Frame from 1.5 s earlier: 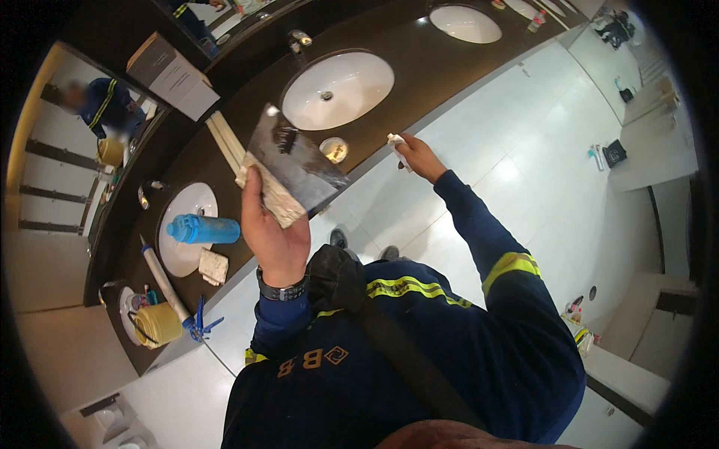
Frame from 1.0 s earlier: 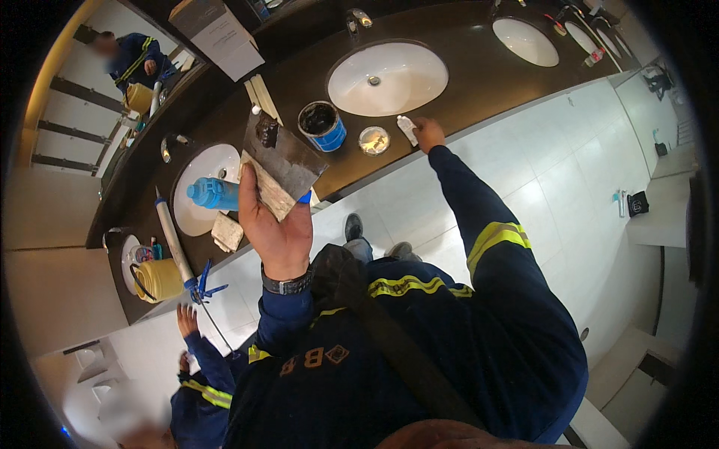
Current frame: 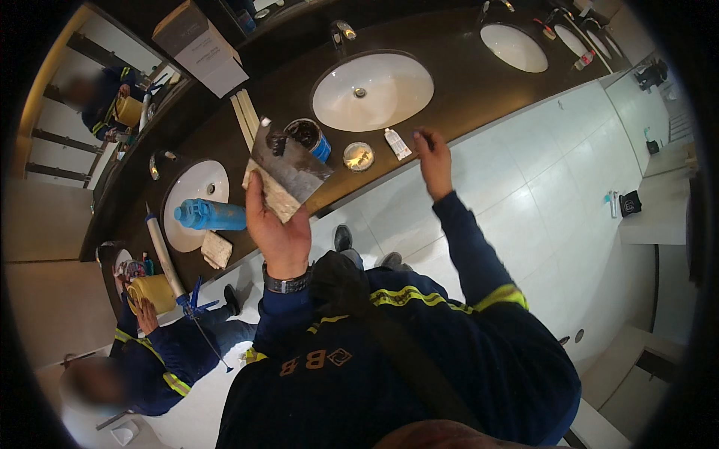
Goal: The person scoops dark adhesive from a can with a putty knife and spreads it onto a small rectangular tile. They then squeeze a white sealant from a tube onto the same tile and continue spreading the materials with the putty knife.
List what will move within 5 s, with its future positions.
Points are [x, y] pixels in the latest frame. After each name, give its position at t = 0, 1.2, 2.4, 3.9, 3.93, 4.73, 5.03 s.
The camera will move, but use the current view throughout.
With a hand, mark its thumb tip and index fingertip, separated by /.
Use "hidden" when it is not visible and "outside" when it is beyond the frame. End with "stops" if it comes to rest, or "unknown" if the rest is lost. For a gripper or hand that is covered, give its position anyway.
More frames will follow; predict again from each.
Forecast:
wide metal scraper with wooden grip: [284, 171] [226, 211] [290, 163] [368, 209] [368, 210] [275, 196] [264, 201]
narrow putty knife: hidden hidden hidden [350, 165] [351, 165] [415, 173] [404, 194]
blue can of dark adhesive: [309, 139] [303, 142] [446, 113] stops
left hand: [250, 179]/[259, 154] [203, 216]/[208, 198] [255, 179]/[269, 155] [331, 216]/[340, 188] [333, 217]/[342, 189] [234, 222]/[246, 187] [275, 230]/[237, 211]
right hand: [414, 137]/[415, 132] [299, 156]/[290, 111] [367, 155]/[352, 153] [389, 198]/[353, 178] [390, 199]/[354, 179] [420, 190]/[426, 156] [419, 201]/[410, 197]

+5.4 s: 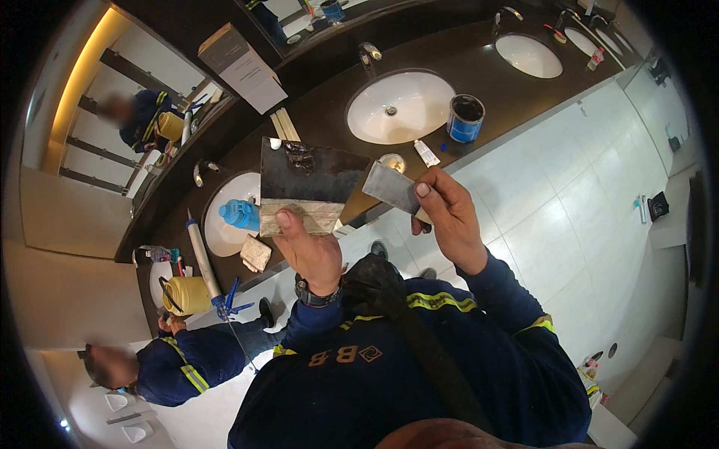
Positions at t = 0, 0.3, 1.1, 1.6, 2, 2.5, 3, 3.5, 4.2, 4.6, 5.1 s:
wide metal scraper with wooden grip: [308, 189] [312, 189] [348, 193] [373, 197] [371, 192] [376, 194] [383, 202] [403, 203] [384, 180] [373, 184] [405, 198]
narrow putty knife: [400, 192] [399, 189] [404, 183] [420, 176] [435, 152] [416, 173] [451, 142] [467, 156] [483, 173] [442, 181] [441, 173]
left hand: [314, 208]/[274, 199] [319, 216]/[283, 200] [339, 214]/[337, 200] [370, 221]/[362, 196] [332, 192]/[350, 173] [339, 191]/[363, 171] [344, 197]/[369, 176] [367, 194]/[392, 174] [361, 190]/[379, 178] [362, 207]/[370, 190] [400, 212]/[401, 209]
right hand: [417, 189]/[412, 196] [416, 184]/[409, 191] [421, 177]/[415, 186] [438, 164]/[424, 176] [460, 162]/[440, 149] [432, 191]/[413, 168] [472, 137]/[454, 138] [433, 160]/[409, 163] [493, 176]/[483, 177] [458, 183]/[452, 188] [458, 171]/[450, 176]

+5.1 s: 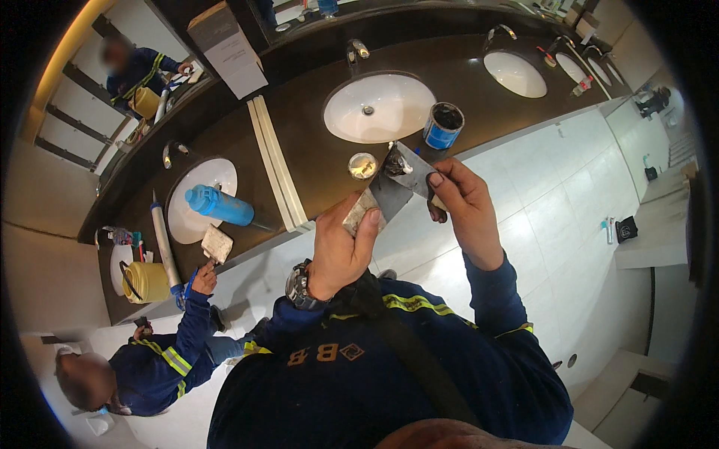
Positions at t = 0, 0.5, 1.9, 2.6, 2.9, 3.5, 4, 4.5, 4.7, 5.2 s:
wide metal scraper with wooden grip: [377, 198] [365, 183] [348, 185] [341, 193] [361, 186] [364, 192] [365, 188] [362, 183] [399, 182] [397, 206]
narrow putty knife: [417, 175] [398, 195] [412, 171] [390, 186] [395, 165] [393, 150] [415, 141] [439, 131] [437, 134] hidden
left hand: [371, 211]/[372, 209] [360, 198]/[368, 197] [324, 190]/[329, 171] [328, 194]/[335, 184] [325, 186]/[346, 167] [322, 194]/[346, 168] [331, 181]/[360, 159] [325, 178]/[355, 156] [351, 176]/[385, 158] [347, 198]/[376, 175]
right hand: [435, 175]/[426, 180] [412, 198]/[404, 202] [430, 207]/[414, 176] [412, 213]/[393, 185] [418, 188]/[398, 159] [418, 175]/[399, 153] [406, 188]/[389, 155] [446, 162]/[432, 124] [435, 183]/[426, 138] [411, 181]/[402, 148]

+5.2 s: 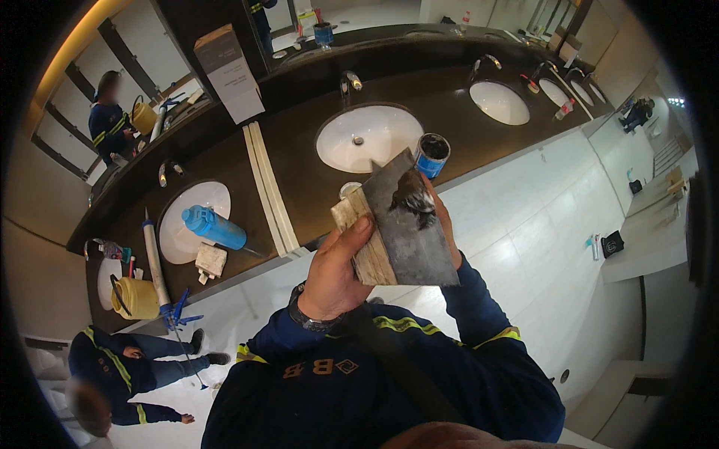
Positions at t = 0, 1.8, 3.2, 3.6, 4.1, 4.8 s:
wide metal scraper with wooden grip: [395, 224] [357, 220] [343, 217] [344, 219] [371, 208] [324, 189]
narrow putty knife: hidden [409, 214] [407, 203] [396, 205] [411, 171] [405, 204]
left hand: [350, 217]/[376, 197] [349, 239]/[352, 218] [316, 221]/[320, 200] [334, 226]/[330, 209] [337, 208]/[360, 186] [313, 210]/[303, 180]
right hand: [406, 204]/[398, 175] [423, 220]/[412, 212] [439, 241]/[414, 207] [418, 240]/[399, 210] [437, 207]/[416, 177] [430, 209]/[416, 196]

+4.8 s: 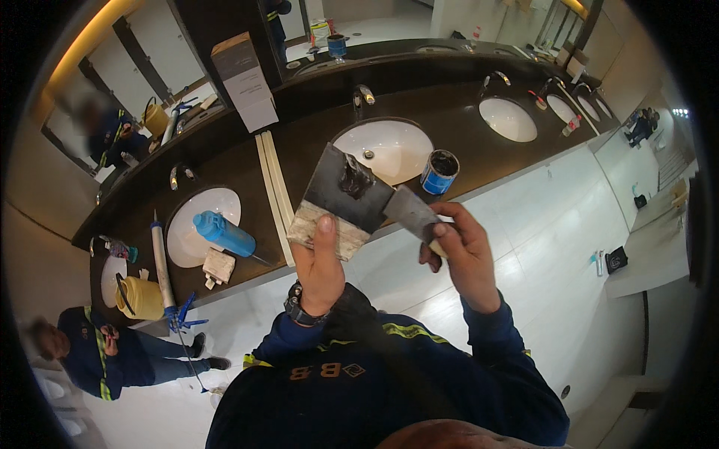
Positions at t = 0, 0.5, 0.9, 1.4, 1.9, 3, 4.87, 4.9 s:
wide metal scraper with wooden grip: [340, 202] [366, 229] [366, 228] [377, 233] [352, 236] [375, 230] [381, 238] [382, 238]
narrow putty knife: [418, 219] [424, 213] [407, 224] [398, 212] [419, 215] hidden [402, 214] [403, 214]
left hand: [329, 223]/[320, 193] [354, 240]/[358, 217] [368, 244]/[363, 216] [352, 230]/[366, 214] [334, 234]/[337, 218] [349, 225]/[365, 205] [353, 232]/[371, 219] [354, 230]/[372, 217]
right hand: [442, 224]/[429, 212] [452, 215]/[437, 201] [423, 225]/[408, 217] [427, 234]/[405, 212] [437, 240]/[412, 217] [418, 225]/[402, 200] [433, 236]/[417, 211] [428, 238]/[412, 214]

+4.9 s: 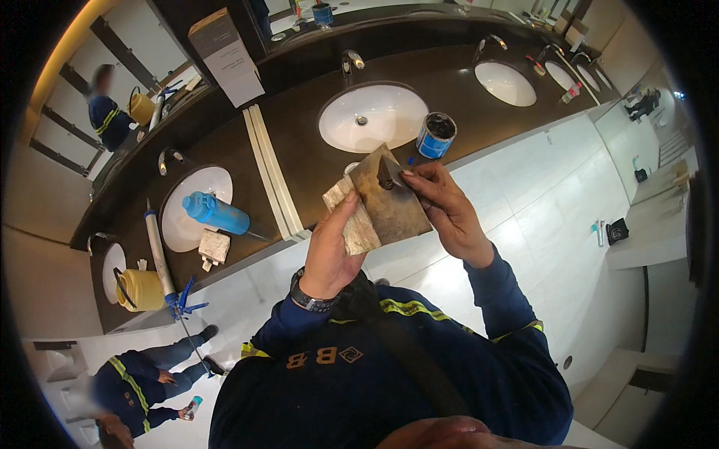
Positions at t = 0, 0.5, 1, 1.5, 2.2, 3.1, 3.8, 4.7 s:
wide metal scraper with wooden grip: [375, 201] [356, 198] [351, 205] [371, 190] [345, 182] [282, 163] [394, 348] outside
narrow putty knife: [397, 174] [413, 176] [410, 175] [406, 168] [402, 159] [309, 83] [373, 280] outside
left hand: [344, 194]/[363, 180] [337, 194]/[338, 176] [345, 204]/[343, 194] [344, 188]/[362, 167] [345, 197]/[343, 169] [281, 175]/[284, 162] [396, 368]/[359, 341] outside
right hand: [425, 200]/[406, 174] [440, 197]/[416, 174] [431, 204]/[403, 178] [416, 184]/[400, 158] [420, 161]/[412, 149] [326, 81]/[309, 82] [399, 267]/[372, 289] outside

